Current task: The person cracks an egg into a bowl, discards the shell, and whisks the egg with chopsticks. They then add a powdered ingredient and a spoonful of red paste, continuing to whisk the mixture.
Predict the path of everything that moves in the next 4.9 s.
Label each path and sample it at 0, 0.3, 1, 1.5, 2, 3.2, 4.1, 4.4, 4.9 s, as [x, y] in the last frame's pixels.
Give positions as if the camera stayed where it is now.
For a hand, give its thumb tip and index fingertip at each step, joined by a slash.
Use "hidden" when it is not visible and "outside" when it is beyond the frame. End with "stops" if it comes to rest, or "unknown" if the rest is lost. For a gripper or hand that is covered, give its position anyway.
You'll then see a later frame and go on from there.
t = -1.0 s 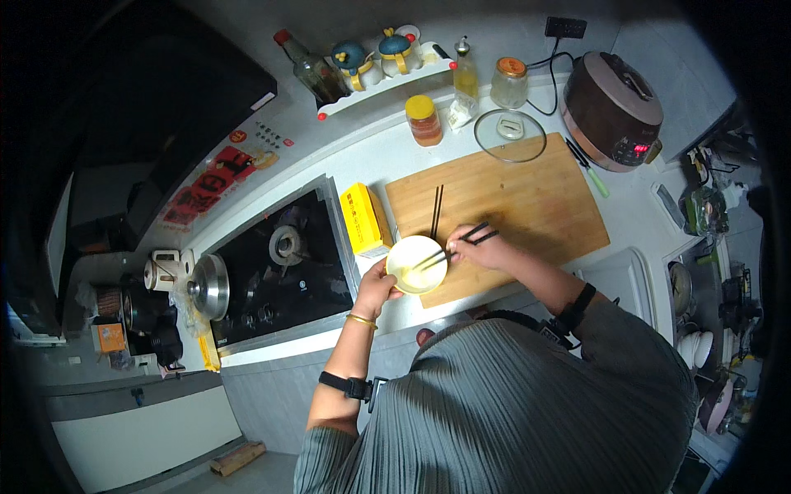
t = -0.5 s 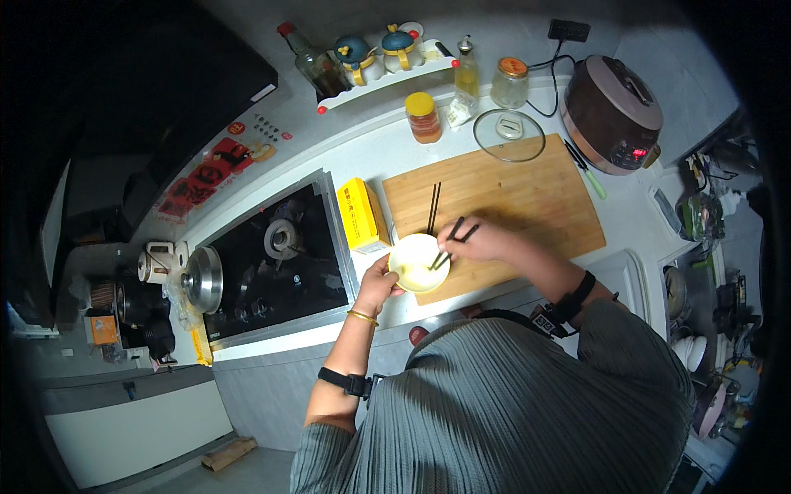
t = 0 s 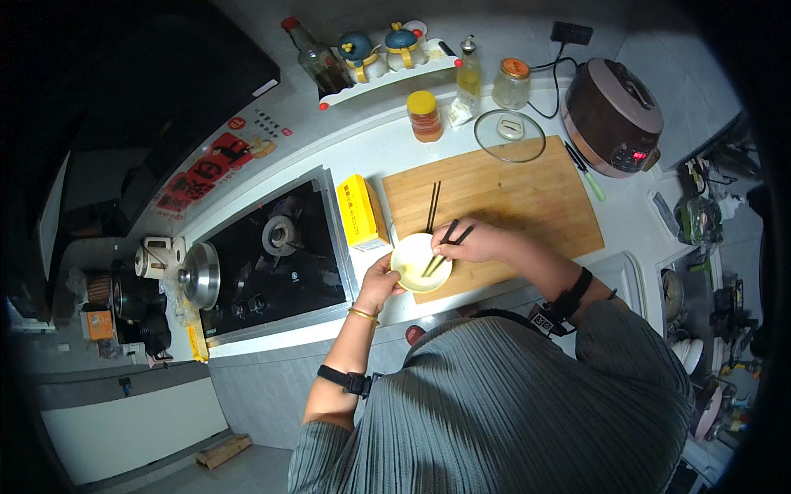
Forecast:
pair of black chopsticks: [446, 247] [441, 251] [445, 249] [447, 249] [449, 248] [459, 235] [462, 237] [459, 240] [456, 242]
right hand: [438, 249]/[439, 249] [429, 255]/[430, 254] [433, 260]/[435, 258] [436, 260]/[441, 259] [436, 260]/[440, 260] [459, 225]/[457, 232] [462, 229]/[461, 235] [461, 230]/[458, 237] [454, 236]/[452, 240]

